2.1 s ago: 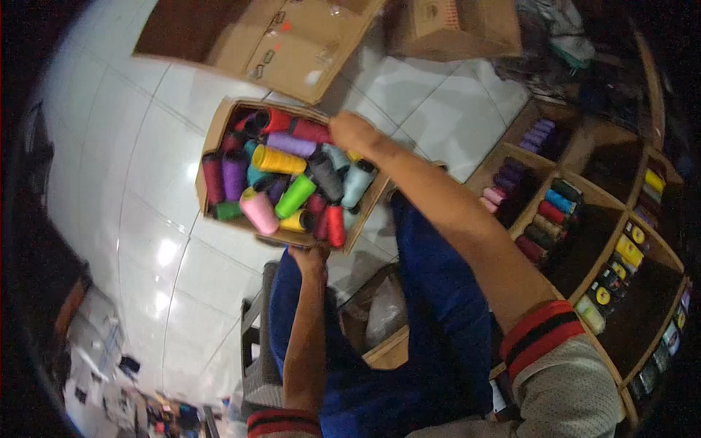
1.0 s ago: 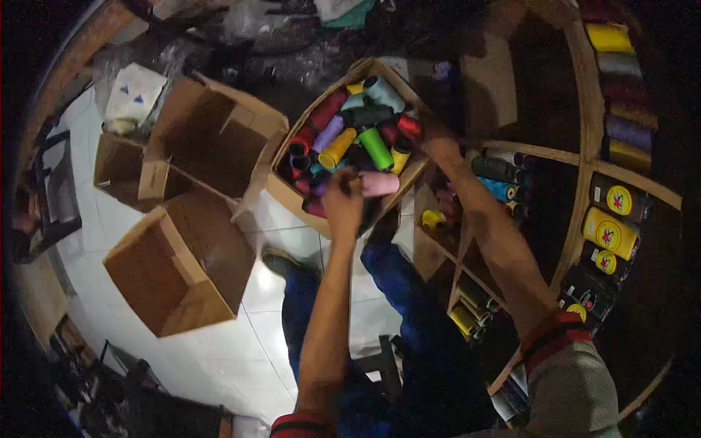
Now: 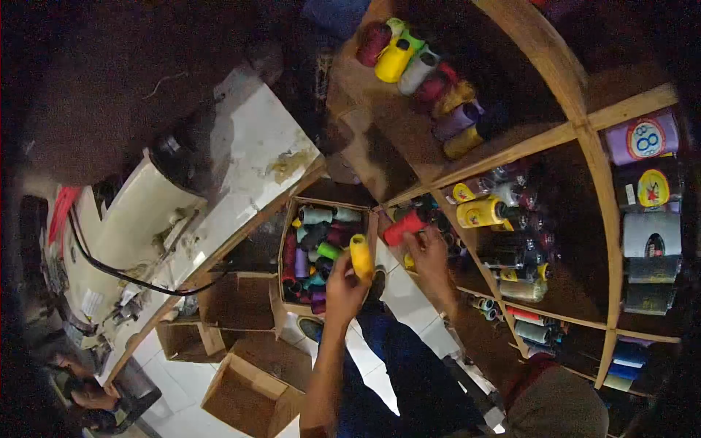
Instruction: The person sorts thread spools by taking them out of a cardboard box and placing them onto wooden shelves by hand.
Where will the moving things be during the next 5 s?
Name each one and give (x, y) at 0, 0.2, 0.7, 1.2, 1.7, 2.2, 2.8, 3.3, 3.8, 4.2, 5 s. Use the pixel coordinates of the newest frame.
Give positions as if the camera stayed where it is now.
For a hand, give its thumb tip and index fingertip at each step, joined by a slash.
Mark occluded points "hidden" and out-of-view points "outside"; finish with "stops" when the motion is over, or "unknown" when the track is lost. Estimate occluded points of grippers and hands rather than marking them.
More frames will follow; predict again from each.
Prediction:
slim yellow thread spool: (360, 257) (369, 169) (322, 77) (359, 66) hidden hidden hidden (371, 60) stops
red thread spool: (403, 228) (422, 174) (363, 47) (356, 51) stops
pink thread spool: (350, 269) (350, 269) (350, 269) (350, 269) (350, 269) (343, 273) (399, 168) (388, 75) stops
teal thread spool: hidden hidden hidden hidden hidden hidden (313, 267) (355, 223) (394, 139) (411, 95) (411, 95)
left hand: (369, 274)/(354, 252) (381, 185)/(364, 155) (328, 84)/(318, 66) (364, 75)/(356, 64) (375, 127)/(365, 118) (312, 292)/(308, 283) (327, 268)/(314, 254) (351, 256)/(349, 225) (385, 167)/(365, 114) (390, 221)/(368, 179) (325, 297)/(320, 278)
right hand: (405, 233)/(412, 225) (423, 181)/(430, 178) (357, 60)/(361, 66) (389, 167)/(392, 157) (373, 279)/(374, 278) (347, 272)/(342, 262) (389, 170)/(421, 148) (379, 72)/(408, 49) (389, 148)/(396, 128) (402, 105)/(412, 103) (341, 306)/(348, 284)

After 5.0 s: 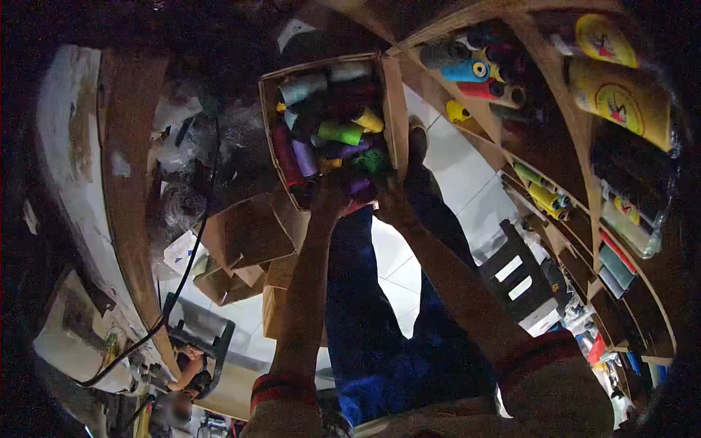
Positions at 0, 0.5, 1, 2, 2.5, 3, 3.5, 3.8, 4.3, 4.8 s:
thick purple thread spool: (359, 188) (314, 189) outside hidden hidden hidden hidden hidden hidden hidden
lime green thread spool: (341, 132) (341, 132) (341, 132) (341, 132) (341, 132) (351, 138) (349, 85) hidden hidden hidden
yellow thread spool with black core: (368, 120) (368, 120) (368, 120) (368, 120) (368, 120) (367, 126) (383, 138) (393, 146) (420, 123) hidden
left hand: (348, 193)/(334, 170) (314, 203)/(306, 187) (477, 276)/outside unknown

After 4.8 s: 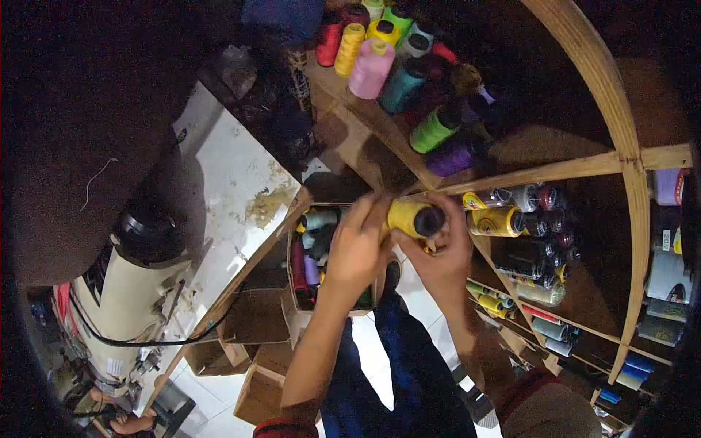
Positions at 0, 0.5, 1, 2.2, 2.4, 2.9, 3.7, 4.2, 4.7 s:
yellow thread spool with black core: (414, 218) (411, 113) hidden hidden hidden hidden (412, 115) stops
dark green thread spool: (364, 282) (364, 282) (360, 288) (351, 254) (346, 257) (381, 264) hidden (582, 403) (576, 320)
cream thread spool: hidden hidden (356, 254) (346, 254) (349, 257) (361, 265) (356, 420) (386, 432) (294, 423)
slim purple thread spool: (345, 267) (345, 267) (345, 267) (319, 243) (320, 246) (320, 256) (277, 433) (184, 386) (214, 402)
left hand: (392, 234)/(386, 197) (400, 139)/(385, 116) (334, 271)/(326, 266) (327, 255)/(316, 244) (328, 251)/(317, 240) (334, 262)/(330, 262) outside/(329, 380) outside/(302, 338) (289, 433)/(259, 383)
right hand: (397, 235)/(430, 196) (399, 276)/(407, 246) (363, 298)/(363, 276) (349, 258)/(355, 248) (354, 263)/(355, 257) (368, 258)/(379, 248) unknown

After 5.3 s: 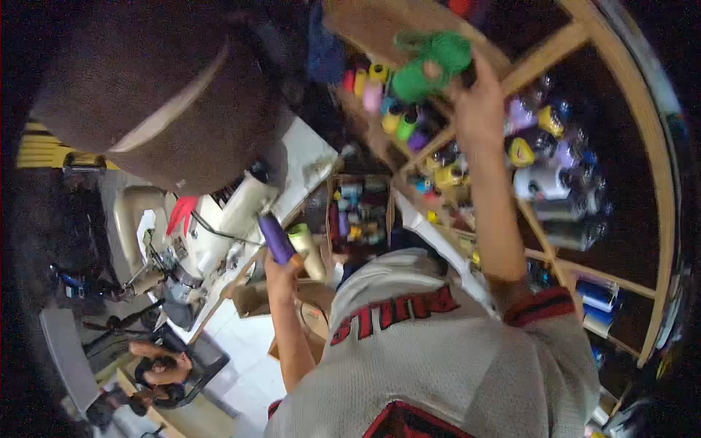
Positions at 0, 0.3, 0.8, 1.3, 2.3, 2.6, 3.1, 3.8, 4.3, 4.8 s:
dark green thread spool: (430, 68) (413, 19) outside outside stops
cream thread spool: (307, 252) (312, 241) (282, 265) (295, 219) outside outside outside (442, 176) (462, 139) (321, 171)
slim purple thread spool: (276, 238) (281, 228) (252, 256) (257, 210) (291, 186) (280, 194) (290, 187) outside outside outside
left hand: (302, 257)/(288, 245) (315, 241)/(295, 227) (280, 267)/(264, 258) (292, 221)/(276, 209) (326, 201)/(306, 187) (313, 205)/(293, 195) (299, 206)/(292, 190) outside (434, 16)/(424, 13) (319, 205)/(288, 164)
right hand: (426, 71)/(451, 47) (410, 18)/(438, 1) outside (374, 13)/(381, 13) outside outside outside (435, 211)/(437, 190) (468, 165)/(459, 153) (361, 171)/(348, 149)

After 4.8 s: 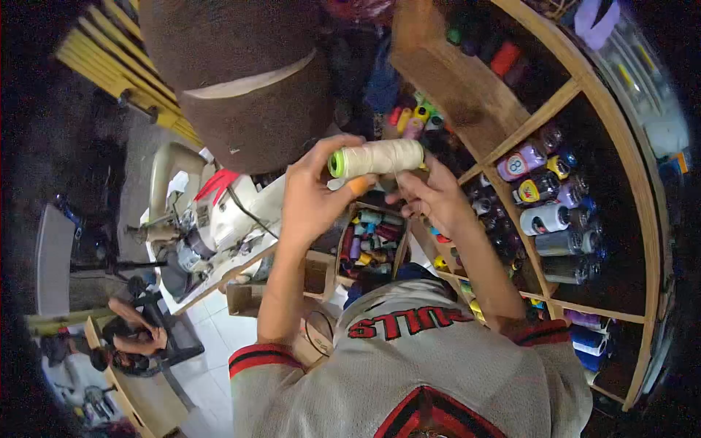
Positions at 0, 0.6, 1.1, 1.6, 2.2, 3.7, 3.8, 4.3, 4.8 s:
cream thread spool: (377, 159) (335, 157) (346, 120) (383, 242) (389, 230) (394, 168) (392, 165) (399, 203) (483, 57)
left hand: (371, 181)/(357, 143) (330, 177)/(304, 150) (330, 132)/(314, 115) (360, 251)/(366, 221) (372, 233)/(368, 198) (383, 187)/(378, 159) (383, 184)/(379, 157) (387, 215)/(405, 185) (418, 166)/(404, 139)
right hand: (406, 167)/(397, 153) (409, 260)/(394, 258) (409, 296)/(402, 292) (521, 134)/(510, 130) (421, 188)/(414, 176) (423, 171)/(409, 174) (426, 171)/(417, 172) (409, 245)/(407, 217) (471, 61)/(491, 60)

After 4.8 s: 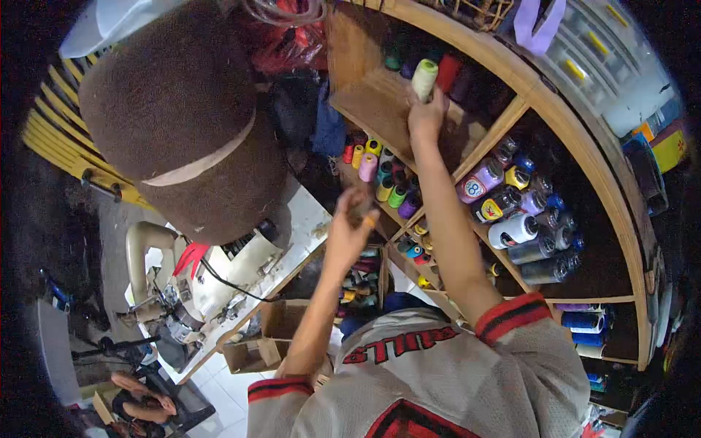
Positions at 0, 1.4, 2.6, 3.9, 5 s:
gray-blue thread spool: hidden (347, 249) (347, 249) (339, 291) (339, 286)
left hand: (375, 215)/(357, 189) (323, 249)/(318, 237) (330, 243)/(318, 234) (340, 286)/(331, 282) (337, 277)/(339, 264)
right hand: (411, 90)/(431, 83) (367, 257)/(368, 254) (344, 216)/(346, 210) (350, 252)/(350, 247) (375, 253)/(372, 236)

